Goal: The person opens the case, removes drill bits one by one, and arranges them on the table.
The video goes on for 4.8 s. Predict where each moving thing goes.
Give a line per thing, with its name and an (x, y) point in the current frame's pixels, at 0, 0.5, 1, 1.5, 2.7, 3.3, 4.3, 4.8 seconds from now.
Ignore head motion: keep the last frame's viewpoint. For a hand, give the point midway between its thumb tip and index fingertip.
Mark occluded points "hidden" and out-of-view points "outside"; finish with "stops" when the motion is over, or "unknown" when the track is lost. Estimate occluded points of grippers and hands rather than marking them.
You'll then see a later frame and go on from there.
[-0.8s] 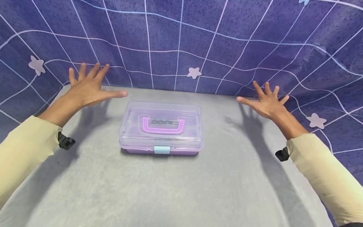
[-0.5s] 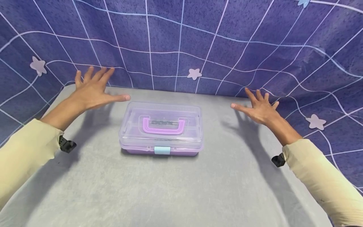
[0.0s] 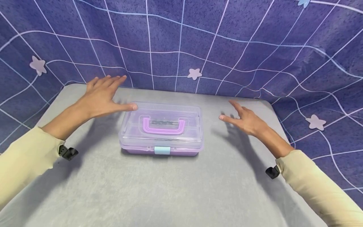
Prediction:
left hand: (126, 90) (135, 104) (140, 115) (142, 118) (152, 122) (154, 125) stops
right hand: (222, 107) (206, 131) (199, 148) (195, 156) (177, 161) (164, 157) (164, 152) (163, 154)

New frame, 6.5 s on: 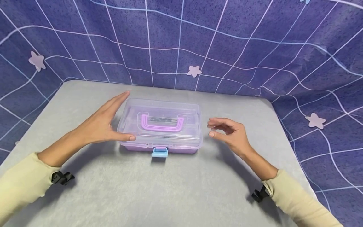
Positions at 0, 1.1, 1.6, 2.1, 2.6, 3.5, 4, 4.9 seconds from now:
purple plastic case with clear lid: (161, 125) (160, 125) (160, 124) (161, 122) (160, 121) (161, 117) (162, 114) (162, 112)
left hand: (128, 115) (122, 120) (120, 113) (123, 104) (122, 96) (122, 86) (125, 75) (130, 72)
right hand: (206, 128) (197, 127) (198, 123) (200, 116) (201, 110) (199, 97) (201, 92) (200, 87)

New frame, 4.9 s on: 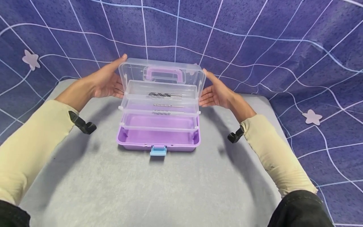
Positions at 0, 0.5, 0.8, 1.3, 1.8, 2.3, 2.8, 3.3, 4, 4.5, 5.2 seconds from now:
left hand: (127, 71) (126, 73) (126, 74) (123, 75) (126, 77) (126, 88) (128, 93) (129, 94) (120, 90) (127, 108) (131, 118)
right hand: (198, 85) (197, 84) (196, 85) (196, 81) (195, 84) (194, 87) (191, 93) (192, 95) (201, 95) (196, 83) (184, 75)

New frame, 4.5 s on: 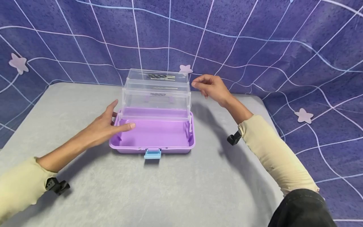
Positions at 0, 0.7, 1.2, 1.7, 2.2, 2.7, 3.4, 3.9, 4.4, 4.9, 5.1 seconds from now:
metal twist drill bit: hidden hidden hidden (162, 76) (163, 76) (163, 77) (168, 76) (178, 74) (191, 73) (204, 78) (208, 82)
left hand: (120, 110) (124, 121) (126, 124) stops
right hand: (189, 84) (177, 76) (173, 76) (170, 76) (171, 77) (171, 79) (176, 76) (184, 75) (198, 75) (212, 81) (216, 83)

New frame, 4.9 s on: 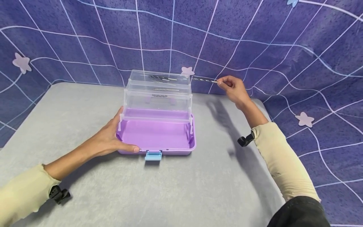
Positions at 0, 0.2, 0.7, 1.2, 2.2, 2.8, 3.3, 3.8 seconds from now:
metal twist drill bit: (205, 80) (210, 84) (217, 92) (216, 97) (216, 97) (216, 97) (223, 98) (223, 98)
right hand: (214, 83) (217, 85) (223, 93) (221, 98) (220, 98) (221, 98) (218, 93) (209, 87)

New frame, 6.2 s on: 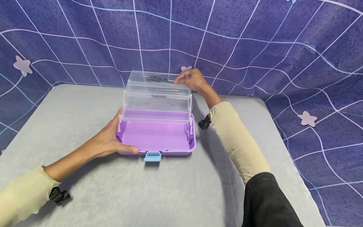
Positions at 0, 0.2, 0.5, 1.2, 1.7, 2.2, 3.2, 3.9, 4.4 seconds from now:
metal twist drill bit: (163, 79) (163, 79) (167, 76) (177, 74) (187, 75) (201, 77) (216, 98) (216, 101) (216, 101)
right hand: (171, 81) (173, 81) (175, 79) (186, 77) (197, 79) (210, 81) (223, 100) stops

